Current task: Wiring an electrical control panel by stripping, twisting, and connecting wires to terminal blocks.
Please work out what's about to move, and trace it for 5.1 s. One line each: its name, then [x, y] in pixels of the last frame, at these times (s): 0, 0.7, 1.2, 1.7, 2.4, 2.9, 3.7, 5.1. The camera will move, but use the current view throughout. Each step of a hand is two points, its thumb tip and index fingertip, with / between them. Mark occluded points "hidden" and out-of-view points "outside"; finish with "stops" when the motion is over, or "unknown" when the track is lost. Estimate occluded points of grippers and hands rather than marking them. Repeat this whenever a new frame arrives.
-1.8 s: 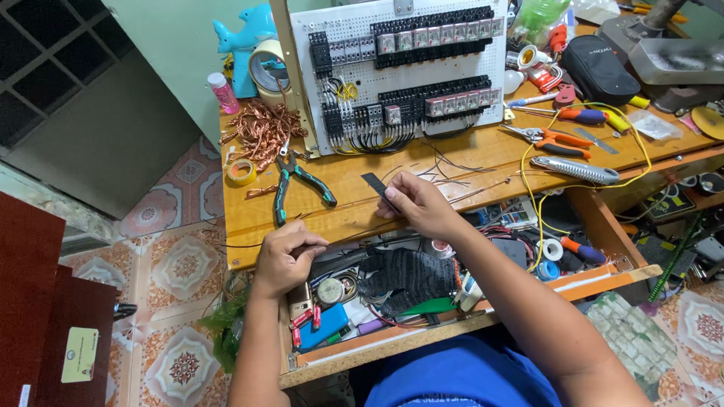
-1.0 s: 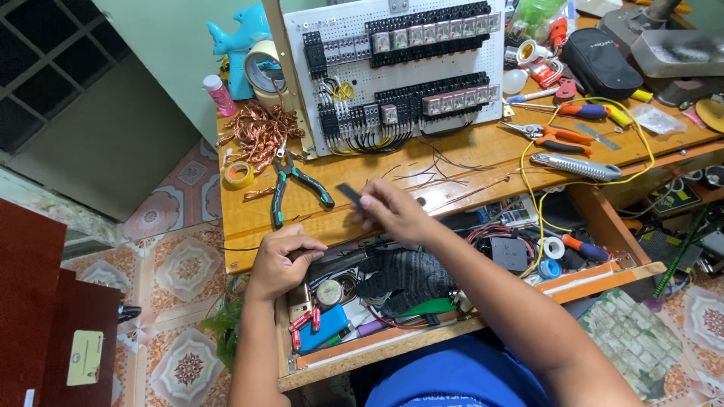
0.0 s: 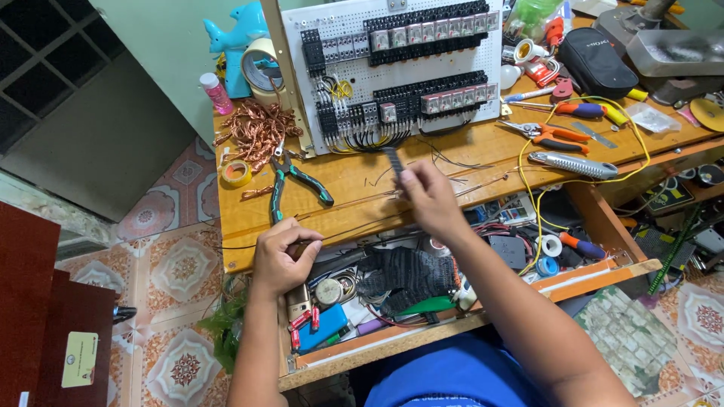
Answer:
dark flat utility knife blade: [397, 167] [436, 208] [428, 211] [424, 216] [429, 208] [426, 210] [403, 214] [425, 207]
right hand: [402, 177]/[397, 183] [445, 213]/[444, 194] [436, 216]/[434, 203] [423, 223]/[418, 211] [435, 215]/[433, 196] [428, 213]/[428, 200] [408, 218]/[409, 196] [429, 211]/[430, 194]

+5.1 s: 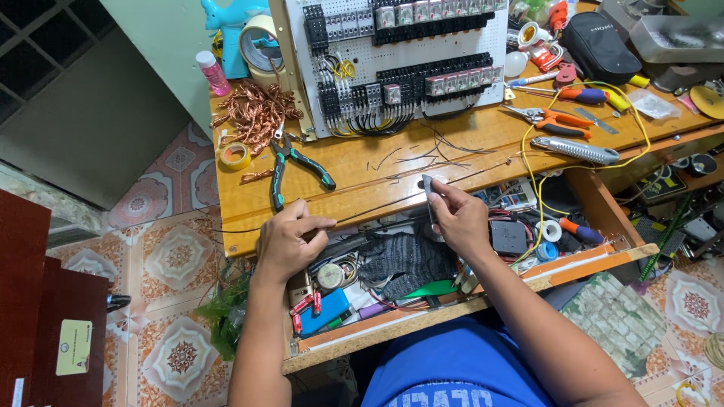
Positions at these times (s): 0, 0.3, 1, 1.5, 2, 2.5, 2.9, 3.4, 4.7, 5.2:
dark flat utility knife blade: [429, 193] [402, 201] [430, 193] [423, 197] [367, 219] [435, 177] [440, 190] [429, 205] [415, 203] [419, 204]
right hand: [433, 197]/[434, 180] [408, 208]/[407, 190] [433, 198]/[434, 181] [424, 200]/[425, 185] [368, 227]/[366, 208] [443, 180]/[444, 162] [444, 194]/[445, 176] [434, 209]/[438, 199] [417, 210]/[420, 197] [422, 210]/[422, 195]

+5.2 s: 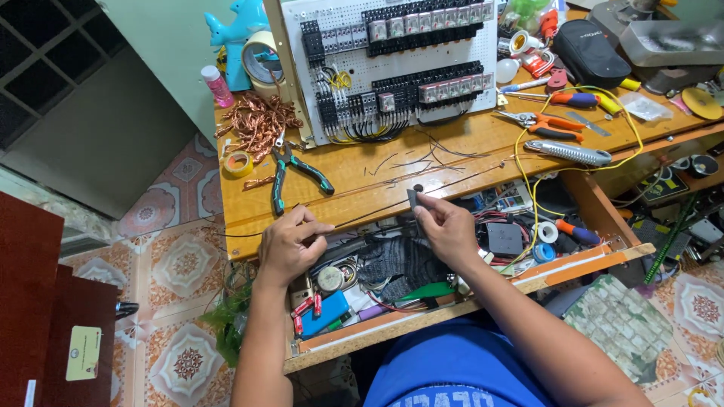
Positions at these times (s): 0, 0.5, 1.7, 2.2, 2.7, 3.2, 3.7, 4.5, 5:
dark flat utility knife blade: [414, 207] [411, 198] [410, 200] [411, 200] [358, 223] [412, 199] [407, 200] [408, 200] [413, 199]
right hand: [417, 212]/[417, 198] [414, 204]/[414, 189] [412, 205]/[413, 189] [413, 204]/[414, 189] [362, 231]/[361, 215] [416, 202]/[415, 186] [409, 206]/[408, 190] [412, 205]/[410, 189] [418, 204]/[416, 189]

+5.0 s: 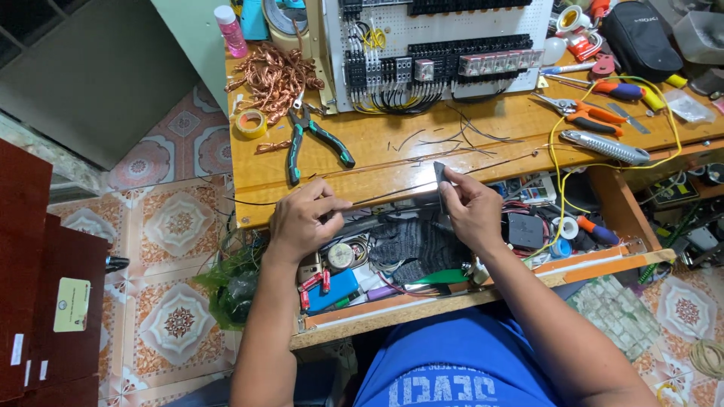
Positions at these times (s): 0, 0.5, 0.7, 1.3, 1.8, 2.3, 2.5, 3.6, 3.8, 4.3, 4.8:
dark flat utility knife blade: [440, 181] [396, 191] [441, 165] [460, 139] [464, 139] [456, 152] [461, 154] [466, 147] stops
long thin black wire with copper tip: [432, 183] [430, 182] [430, 183] [446, 173] stops
left hand: [338, 212]/[346, 210] [339, 211]/[347, 208] [338, 208]/[347, 207] [393, 169]/[381, 140] [471, 140]/[439, 111] [449, 134]/[418, 111] [434, 123]/[400, 105] [414, 134]/[418, 129] [426, 138]/[421, 135] [427, 142]/[424, 140] [421, 130]/[424, 126]
right hand: [444, 187]/[444, 171] [398, 196]/[398, 179] [443, 172]/[449, 145] [467, 142]/[469, 114] [476, 136]/[477, 104] [463, 152]/[465, 116] [467, 155]/[467, 115] [472, 147]/[473, 111] stops

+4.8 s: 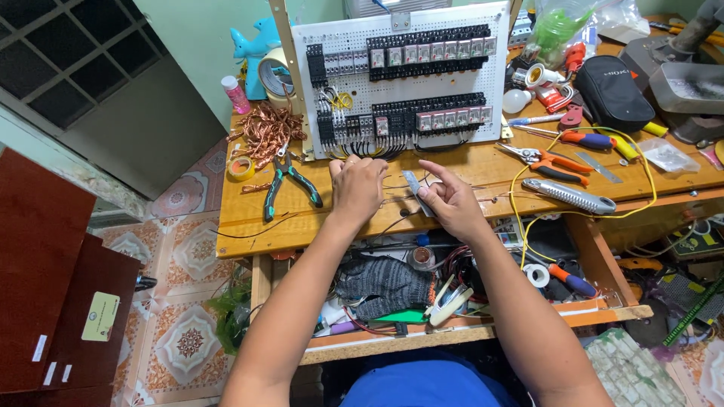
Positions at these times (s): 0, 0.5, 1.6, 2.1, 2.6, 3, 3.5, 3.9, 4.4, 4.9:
dark flat utility knife blade: [417, 192] [418, 191] [419, 193] [419, 193] [419, 191] [418, 191] [420, 184] [413, 220] [401, 229] [401, 228]
long thin black wire with copper tip: [412, 213] [412, 213] [412, 213] [410, 216] [400, 216] [392, 214] [388, 215] stops
left hand: [381, 175]/[385, 172] [372, 175]/[369, 175] [365, 257]/[356, 243] [359, 259]/[361, 252] [317, 243]/[323, 235] [304, 230]/[304, 226] [301, 226]/[299, 225] [299, 229]/[298, 230] [286, 232]/[304, 233] [282, 231]/[304, 231]
right hand: [421, 192]/[423, 160] [422, 192]/[424, 160] [423, 193]/[426, 162] [423, 193]/[424, 163] [423, 192]/[426, 162] [423, 190]/[426, 162] [423, 184]/[427, 161] [409, 230]/[418, 198] [403, 235]/[401, 215] [403, 233]/[400, 213]

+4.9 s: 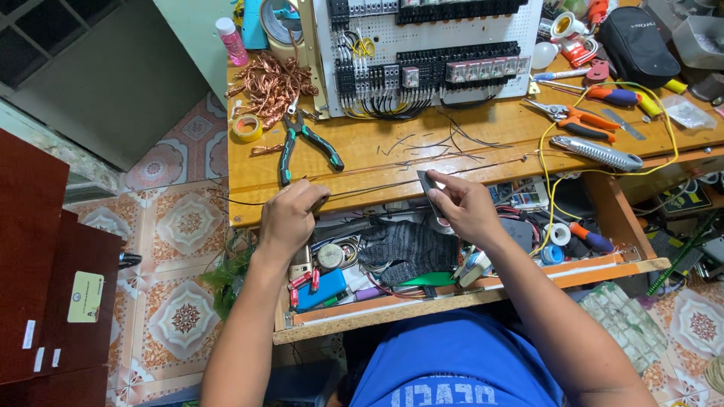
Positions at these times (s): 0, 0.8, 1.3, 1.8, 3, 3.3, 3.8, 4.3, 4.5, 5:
dark flat utility knife blade: [430, 190] [394, 195] [428, 183] [425, 184] [395, 186] [381, 190] [377, 189] [356, 192] [355, 192] [349, 197]
left hand: [304, 196]/[328, 196] [306, 196]/[327, 197] [308, 194]/[326, 198] [310, 194]/[326, 198] [310, 195]/[323, 200] [316, 191]/[322, 196] [312, 194]/[312, 177] [310, 194]/[312, 178] [309, 194]/[310, 179] [313, 195]/[309, 191]
right hand: [433, 195]/[429, 174] [397, 203]/[392, 184] [431, 187]/[429, 167] [427, 189]/[424, 170] [397, 193]/[396, 174] [382, 194]/[380, 176] [376, 197]/[375, 179] [353, 199]/[352, 181] stops

